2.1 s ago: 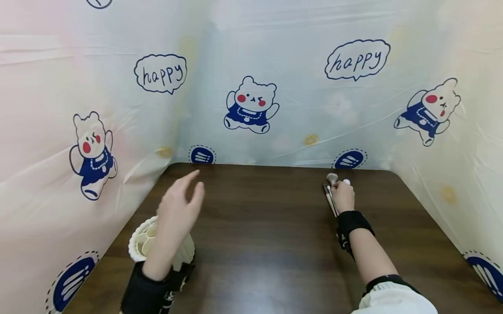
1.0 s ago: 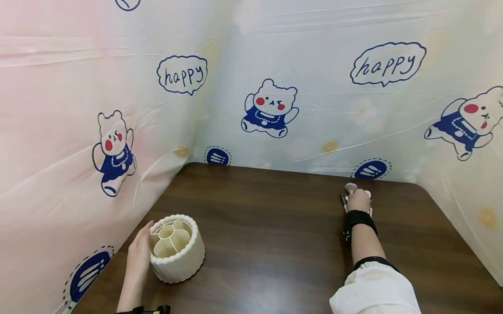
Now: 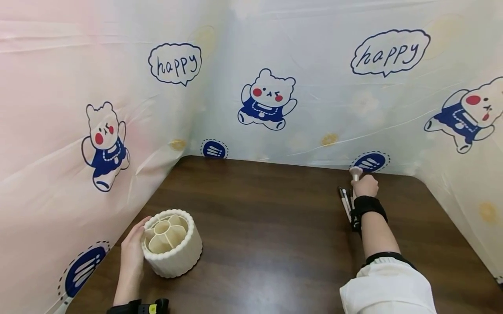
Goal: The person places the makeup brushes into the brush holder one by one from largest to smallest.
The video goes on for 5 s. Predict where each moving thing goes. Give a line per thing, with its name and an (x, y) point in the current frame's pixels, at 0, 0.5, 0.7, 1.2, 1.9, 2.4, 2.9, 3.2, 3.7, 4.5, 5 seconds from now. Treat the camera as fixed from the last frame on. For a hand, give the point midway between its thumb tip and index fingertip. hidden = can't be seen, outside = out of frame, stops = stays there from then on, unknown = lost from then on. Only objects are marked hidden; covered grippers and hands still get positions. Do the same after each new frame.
cream ribbed brush holder: (172, 243) (180, 245) (187, 244) (216, 240) (258, 241) (281, 245) (288, 247) (288, 246) (287, 247) (289, 248) (291, 249)
large fluffy powder brush: (355, 181) (371, 178) (377, 175) (374, 167) (342, 164) (312, 182) (301, 201) (296, 206) (288, 215) (283, 216) (284, 218)
left hand: (136, 221) (148, 218) (156, 215) (185, 211) (230, 210) (253, 211) (261, 213) stops
right hand: (350, 183) (366, 171) (373, 167) (370, 158) (334, 159) (307, 181) (293, 201) (286, 210) (278, 223) (278, 226) (278, 227)

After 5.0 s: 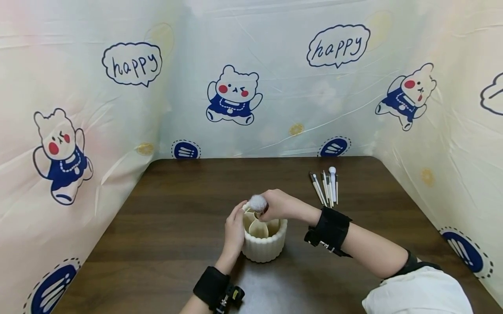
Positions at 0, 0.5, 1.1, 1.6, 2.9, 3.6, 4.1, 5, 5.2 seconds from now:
medium lavender brush with white bristles: (333, 184) (333, 184) (333, 184) (333, 184) (330, 174) (331, 176) (336, 169) (330, 134) (323, 126)
right hand: (253, 216) (260, 203) (294, 134) (326, 142) (327, 179) (329, 181) (334, 169) (334, 131) (328, 126)

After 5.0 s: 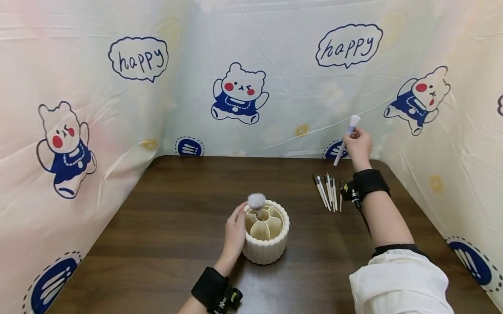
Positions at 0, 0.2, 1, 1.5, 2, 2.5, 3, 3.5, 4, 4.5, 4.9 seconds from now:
medium lavender brush with white bristles: (347, 140) (342, 134) (301, 144) (283, 164) (270, 183) (266, 190) (266, 195) (265, 195) (261, 192) stops
right hand: (341, 133) (335, 128) (293, 136) (274, 158) (260, 181) (258, 195) (259, 201) (260, 205) (258, 205) (265, 182) (288, 145)

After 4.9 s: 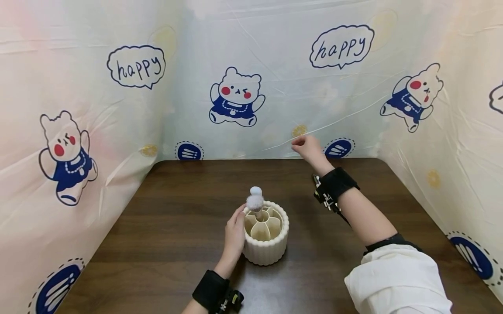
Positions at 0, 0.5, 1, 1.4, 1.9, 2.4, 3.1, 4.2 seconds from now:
beige brush with dark flat bristles: (314, 181) (314, 181) (314, 181) (314, 181) (306, 179) (310, 181) (319, 169) (289, 174)
right hand: (285, 146) (308, 153) (307, 174) (309, 179) (307, 185) (308, 185) (311, 159) (289, 168)

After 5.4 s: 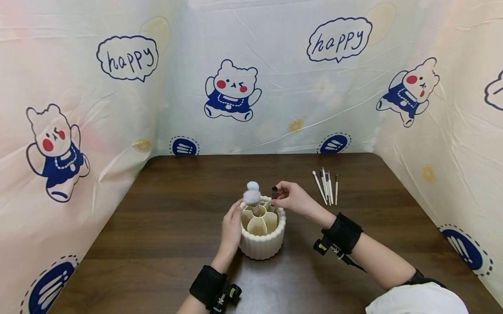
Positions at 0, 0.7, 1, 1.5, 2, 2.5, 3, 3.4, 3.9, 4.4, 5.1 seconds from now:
thin lavender brush with small white tip: (320, 188) (320, 188) (320, 188) (320, 188) (320, 188) (320, 188) (320, 176) (315, 178) (318, 181) (326, 164) (323, 144)
right hand: (266, 200) (265, 203) (266, 203) (291, 166) (312, 163) (313, 176) (310, 180) (308, 182) (310, 183) (315, 157) (313, 132)

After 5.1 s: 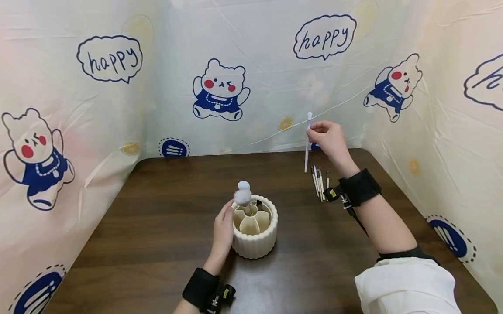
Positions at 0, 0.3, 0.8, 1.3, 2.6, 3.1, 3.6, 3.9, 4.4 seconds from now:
thin lavender brush with small white tip: (307, 142) (297, 146) (281, 169) (269, 202) (264, 214) (263, 213) (256, 215) stops
right hand: (301, 130) (291, 135) (277, 160) (264, 197) (258, 218) (261, 216) (273, 211) (271, 222) (268, 220)

